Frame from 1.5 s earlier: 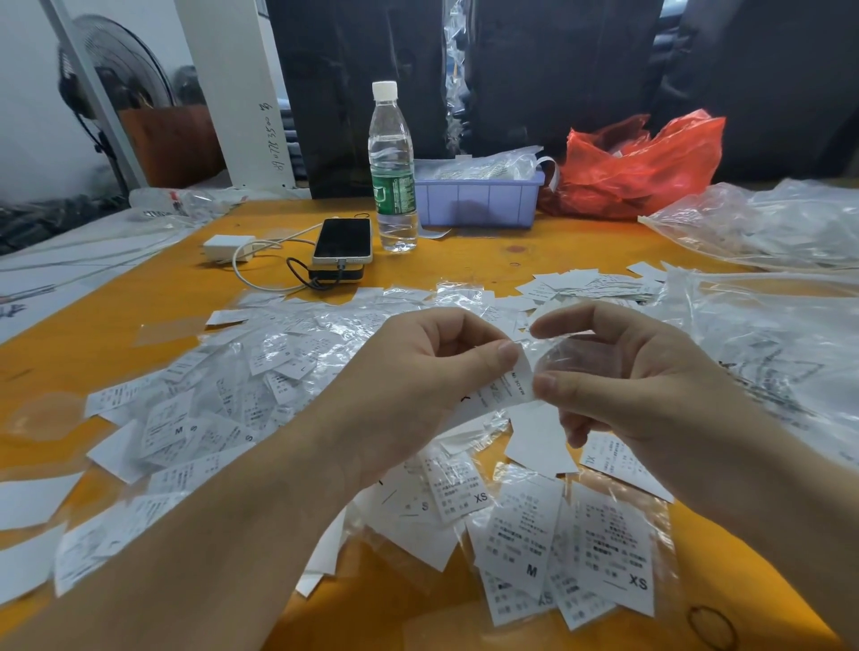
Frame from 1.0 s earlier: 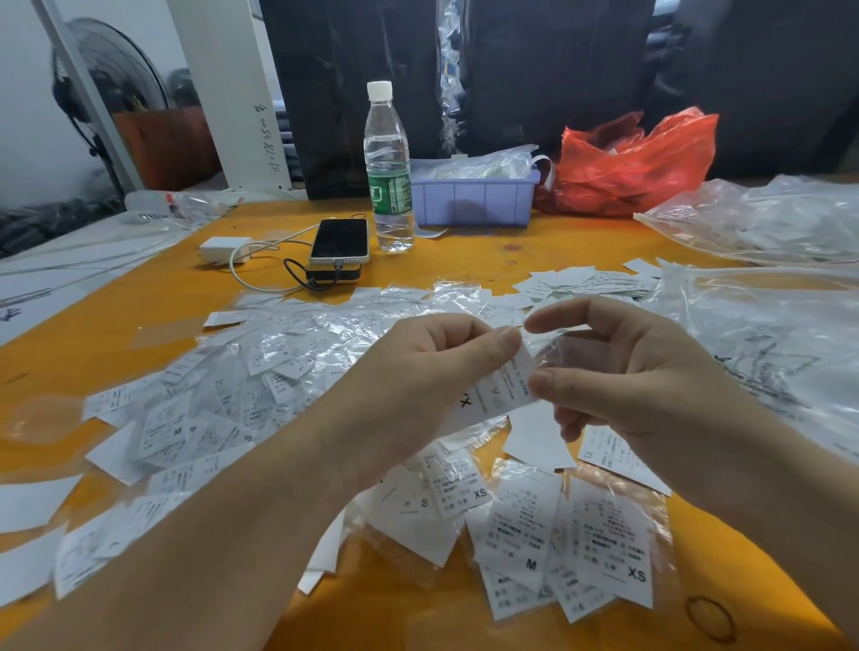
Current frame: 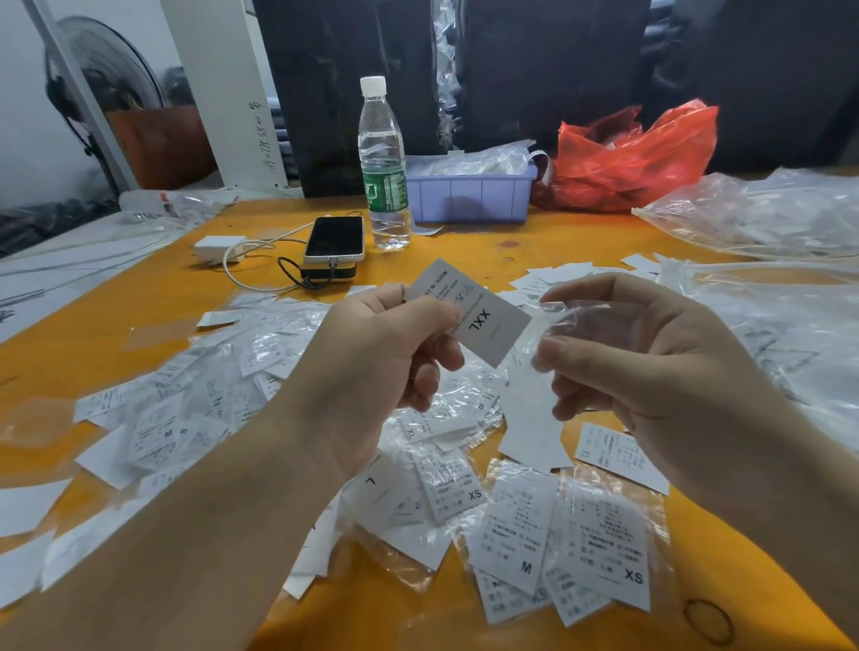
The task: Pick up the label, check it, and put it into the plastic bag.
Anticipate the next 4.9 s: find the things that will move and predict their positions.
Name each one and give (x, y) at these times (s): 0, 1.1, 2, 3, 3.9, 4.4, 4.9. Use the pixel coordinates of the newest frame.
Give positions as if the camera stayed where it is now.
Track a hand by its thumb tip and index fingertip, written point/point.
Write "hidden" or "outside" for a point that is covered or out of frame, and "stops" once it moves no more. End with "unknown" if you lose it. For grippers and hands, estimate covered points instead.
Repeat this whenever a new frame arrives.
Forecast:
white XXL label: (468, 311) (479, 311) (495, 304) (516, 319) (554, 345) (566, 358) (564, 366)
small clear plastic bag: (585, 326) (583, 339) (590, 341) (587, 333) (581, 343) (575, 351) (567, 360)
left hand: (452, 308)/(467, 316) (462, 308)/(485, 314) (526, 351)/(537, 346) (487, 323)/(496, 328) (474, 314)/(503, 348) (501, 338)/(513, 356) (533, 338)/(526, 350)
right hand: (546, 359)/(532, 311) (522, 374)/(526, 324) (534, 376)/(527, 334) (523, 375)/(538, 306) (530, 382)/(531, 325) (528, 389)/(524, 323) (531, 397)/(508, 313)

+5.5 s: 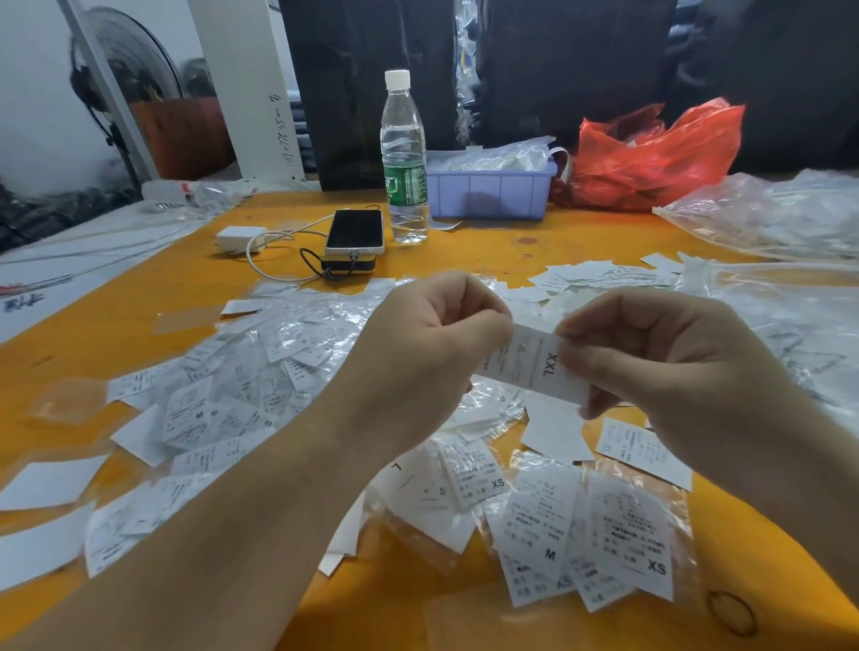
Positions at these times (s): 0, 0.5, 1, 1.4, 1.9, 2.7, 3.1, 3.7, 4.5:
white XXL label: (534, 362) (547, 344) (555, 337) (548, 348) (491, 325) hidden hidden hidden hidden
small clear plastic bag: (534, 361) (547, 344) (553, 337) (546, 347) (491, 325) hidden hidden hidden hidden
white L label: hidden hidden hidden (558, 422) (558, 422) (558, 414) (560, 405) (559, 404) (521, 326)
left hand: (513, 319)/(526, 344) (500, 304)/(524, 331) (497, 300)/(534, 330) (503, 316)/(512, 331) (471, 330)/(485, 329) (466, 347)/(469, 329) (477, 366)/(484, 347) (479, 367)/(487, 357) (547, 349)/(549, 367)
right hand: (557, 354)/(552, 348) (569, 340)/(572, 345) (580, 326)/(584, 332) (572, 357)/(561, 328) (567, 358)/(559, 337) (543, 428)/(524, 392) (543, 413)/(532, 364) (554, 394)/(548, 385) (534, 381)/(536, 301)

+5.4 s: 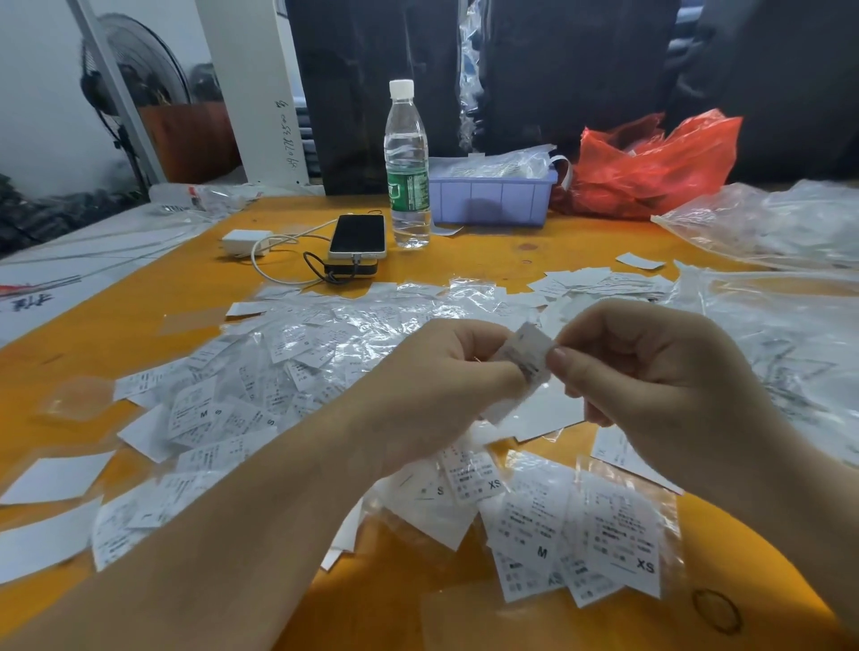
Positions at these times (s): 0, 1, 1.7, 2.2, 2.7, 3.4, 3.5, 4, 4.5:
white L label: (518, 368) (543, 384) (699, 347) outside (820, 423) (488, 352) (490, 340) (546, 371) (521, 378)
small clear plastic bag: hidden hidden hidden hidden hidden (565, 242) (536, 245) (570, 290) (572, 338)
left hand: (530, 380)/(561, 380) (555, 353)/(572, 367) (724, 310)/(700, 334) outside (837, 376)/(829, 409) (493, 307)/(516, 297) (486, 296)/(509, 303) (556, 320)/(561, 352) (536, 336)/(547, 356)
right hand: (549, 357)/(553, 372) (546, 397)/(553, 393) (727, 384)/(742, 427) outside outside (557, 272)/(556, 288) (523, 294)/(540, 312) (563, 315)/(590, 356) (541, 324)/(542, 384)

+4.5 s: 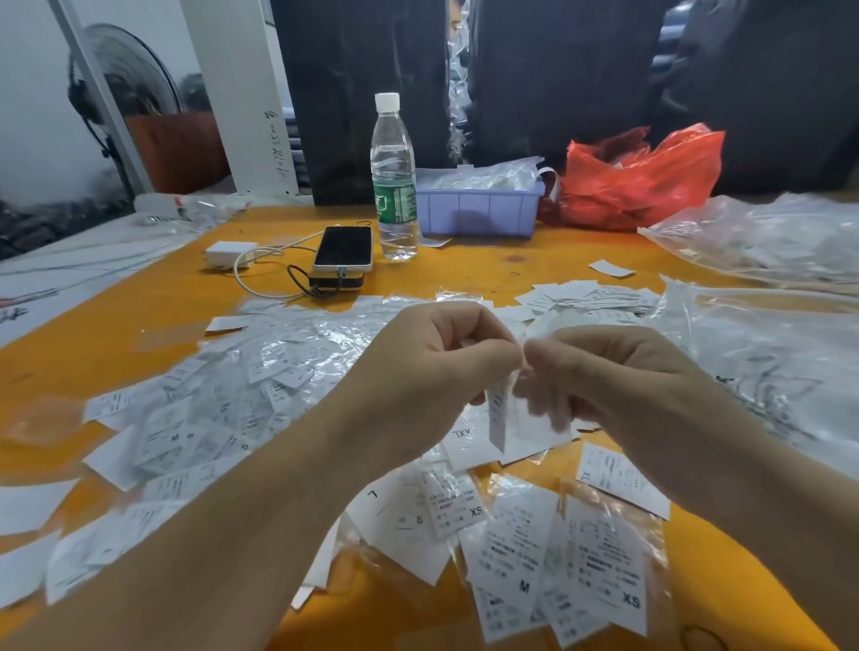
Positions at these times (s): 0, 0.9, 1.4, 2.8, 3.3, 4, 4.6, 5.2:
white L label: (501, 403) (506, 401) (491, 367) (499, 345) (503, 351) (507, 355) (489, 339) (507, 333)
small clear plastic bag: (553, 362) (573, 321) (596, 304) (603, 306) (589, 311) (591, 314) (594, 318) (585, 344)
left hand: (517, 359)/(528, 379) (537, 352)/(532, 378) (492, 383)/(525, 332) (515, 360)/(511, 346) (516, 365)/(516, 357) (518, 370)/(520, 367) (500, 347)/(503, 343) (535, 346)/(527, 345)
right hand: (519, 349)/(522, 409) (539, 350)/(549, 347) (570, 299)/(579, 331) (568, 325)/(570, 298) (570, 319)/(575, 296) (579, 320)/(580, 297) (554, 339)/(559, 314) (542, 364)/(538, 326)

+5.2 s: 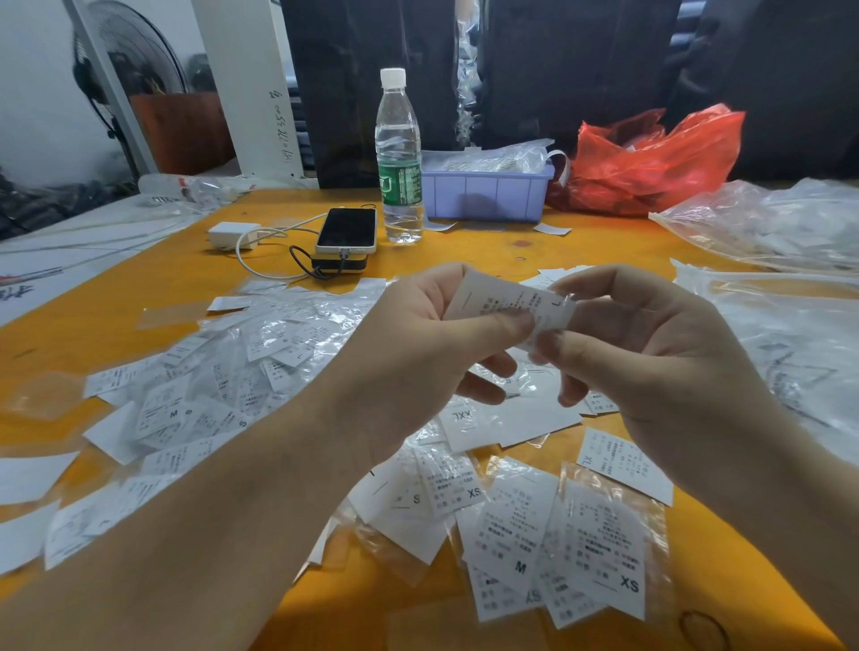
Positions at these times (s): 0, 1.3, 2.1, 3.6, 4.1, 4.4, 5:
white L label: (510, 310) (567, 312) (572, 316) hidden hidden hidden hidden
white L label: (540, 412) (540, 412) (540, 412) (536, 410) (556, 366) (542, 345) (542, 353)
left hand: (539, 324)/(530, 323) (529, 305)/(525, 317) (517, 302)/(529, 314) (504, 385)/(524, 373) (533, 350)/(533, 324) (508, 328)/(504, 338) (522, 350)/(523, 348)
right hand: (545, 342)/(542, 303) (553, 340)/(561, 289) (544, 331)/(565, 282) (512, 420)/(527, 337) (527, 372)/(513, 332) (540, 354)/(538, 363) (553, 338)/(526, 343)

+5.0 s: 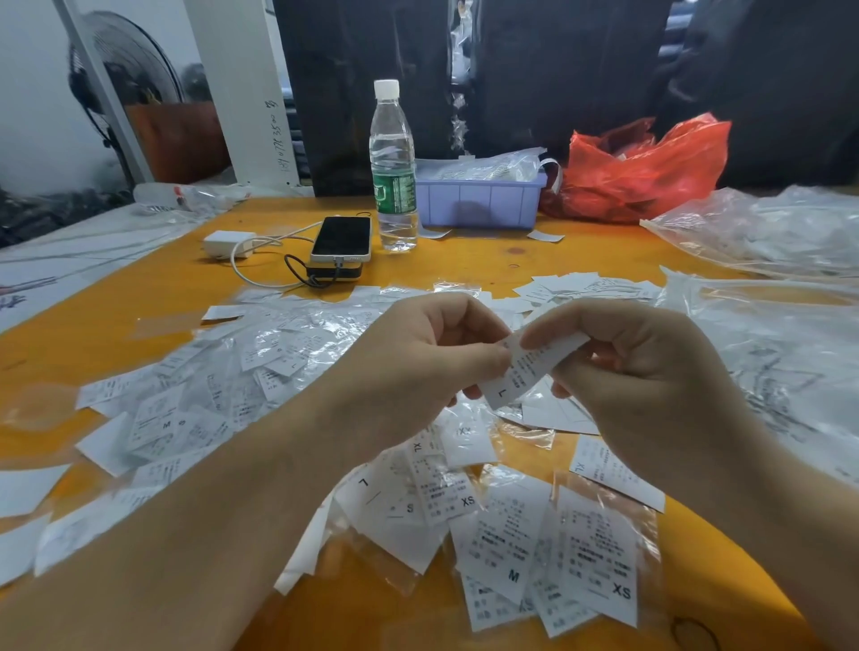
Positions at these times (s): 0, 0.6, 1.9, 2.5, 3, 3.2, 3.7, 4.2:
white L label: (533, 361) (510, 366) (719, 391) (674, 385) (567, 378) (502, 357) (490, 320) (509, 308)
small clear plastic bag: hidden hidden hidden (750, 371) (637, 368) (548, 326) (552, 359) (549, 370)
left hand: (514, 359)/(515, 356) (525, 353)/(512, 359) (697, 382)/(694, 407) (669, 362)/(693, 354) (579, 321)/(601, 364) (523, 293)/(546, 335) (503, 324)/(519, 286) (533, 319)/(517, 240)
right hand: (544, 347)/(517, 351) (529, 339)/(521, 325) (821, 440)/(769, 399) (748, 371)/(727, 347) (605, 325)/(651, 363) (534, 305)/(567, 326) (527, 391)/(530, 323) (522, 406)/(518, 324)

